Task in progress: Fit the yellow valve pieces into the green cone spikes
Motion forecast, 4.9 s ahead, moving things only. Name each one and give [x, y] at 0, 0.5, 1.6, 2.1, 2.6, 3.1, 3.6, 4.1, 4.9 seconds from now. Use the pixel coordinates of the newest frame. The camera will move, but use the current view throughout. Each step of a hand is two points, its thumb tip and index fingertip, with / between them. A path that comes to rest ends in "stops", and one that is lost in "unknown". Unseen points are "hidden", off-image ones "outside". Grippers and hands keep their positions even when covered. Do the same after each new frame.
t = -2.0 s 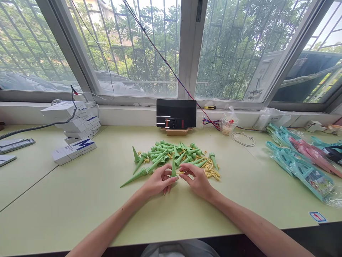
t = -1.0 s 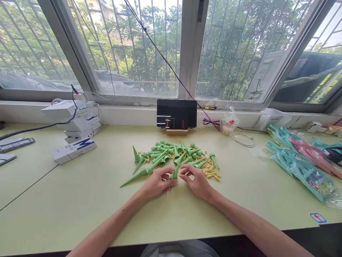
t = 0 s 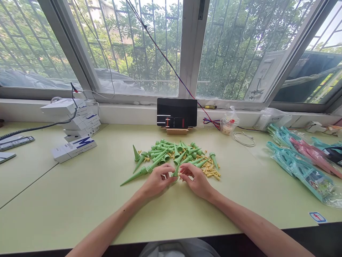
small yellow valve piece: [180, 175] [180, 173] [179, 175] [180, 176] [180, 177] [180, 180] [179, 185] stops
left hand: [178, 177]/[179, 178] [178, 175]/[176, 177] [178, 175]/[175, 178] [178, 178]/[179, 179] [178, 178]/[177, 180] [178, 178]/[181, 179] [179, 188]/[181, 178] [180, 191]/[180, 179] [178, 187]/[178, 182]
right hand: [180, 175]/[179, 170] [180, 176]/[180, 170] [180, 176]/[178, 174] [181, 175]/[179, 176] [181, 175]/[185, 181] [180, 181]/[187, 186] [178, 180]/[187, 186] [177, 180]/[185, 186] [177, 180]/[181, 186]

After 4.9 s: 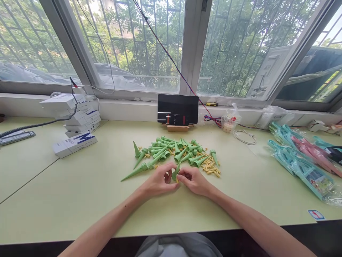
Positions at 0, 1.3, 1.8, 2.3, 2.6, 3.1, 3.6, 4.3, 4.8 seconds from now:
small yellow valve piece: [177, 181] [176, 178] [176, 178] [177, 177] [177, 175] [178, 174] stops
left hand: [178, 183]/[178, 178] [178, 180]/[178, 174] [179, 180]/[178, 172] [179, 179]/[179, 170] [179, 178]/[178, 169] [179, 176]/[172, 158] [178, 174]/[175, 163] [177, 174]/[173, 167] [179, 176]/[174, 166]
right hand: [177, 177]/[181, 182] [178, 175]/[177, 174] [178, 174]/[174, 165] [178, 173]/[176, 167] [179, 173]/[176, 167] [179, 171]/[176, 167] [181, 170]/[177, 166] stops

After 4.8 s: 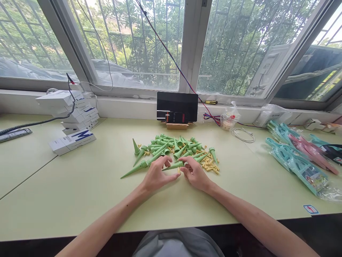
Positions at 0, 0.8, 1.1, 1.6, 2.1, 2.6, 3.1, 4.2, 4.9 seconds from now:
left hand: [178, 173]/[173, 164] [177, 177]/[175, 162] [176, 177]/[175, 163] [176, 176]/[175, 164] [176, 178]/[178, 161] [175, 177]/[179, 159] [175, 176]/[179, 159] [177, 177]/[177, 162] [176, 174]/[175, 164]
right hand: [181, 167]/[178, 162] [181, 170]/[176, 162] [181, 171]/[176, 161] [180, 170]/[178, 158] [180, 171]/[176, 160] [180, 171]/[176, 158] [179, 171]/[176, 158] [178, 169]/[174, 170] [179, 168]/[177, 165]

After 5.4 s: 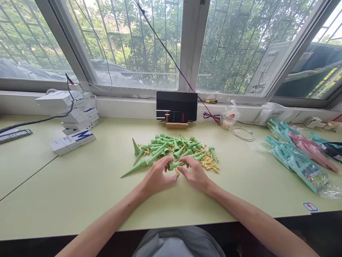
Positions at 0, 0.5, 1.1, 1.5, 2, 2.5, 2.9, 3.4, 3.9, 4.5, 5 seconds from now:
small yellow valve piece: [177, 171] [177, 173] [177, 171] [177, 172] [176, 173] [176, 174] [177, 171] [177, 168] [179, 172] [180, 164] [180, 166]
right hand: [178, 167]/[178, 163] [178, 169]/[179, 163] [179, 168]/[177, 163] [178, 168]/[176, 164] [178, 169]/[176, 165] [177, 169]/[178, 167] [178, 168]/[182, 157] [179, 166]/[179, 173] [178, 168]/[176, 172] [182, 164]/[180, 168] [180, 167]/[179, 171]

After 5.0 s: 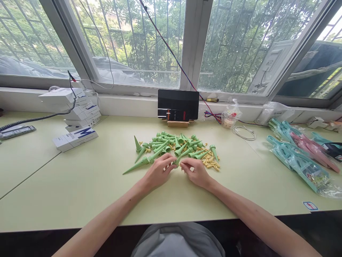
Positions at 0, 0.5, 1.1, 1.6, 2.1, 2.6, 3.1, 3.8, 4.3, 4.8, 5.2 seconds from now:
green cone spike: [178, 161] [178, 162] [178, 162] [176, 169] [175, 171] [175, 171] [175, 171] [175, 171] [175, 169] stops
right hand: [181, 164]/[180, 169] [181, 164]/[182, 164] [182, 160]/[184, 161] [182, 164]/[181, 166] [181, 165]/[182, 166] [181, 162]/[183, 163] [181, 161]/[182, 166] [181, 161]/[183, 162] [181, 160]/[183, 163] [180, 166]/[179, 164] [180, 167]/[183, 171]

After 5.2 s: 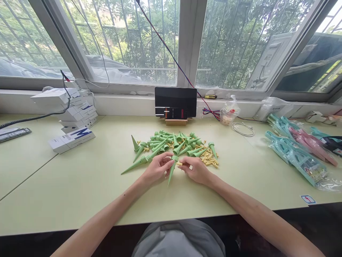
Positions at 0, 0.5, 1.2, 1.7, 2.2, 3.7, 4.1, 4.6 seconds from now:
right hand: [179, 166]/[182, 170] [177, 163]/[182, 171] [178, 166]/[178, 163] [178, 167]/[181, 170] [180, 163]/[184, 172] [180, 162]/[179, 165] [179, 163]/[185, 173] [179, 161]/[180, 170]

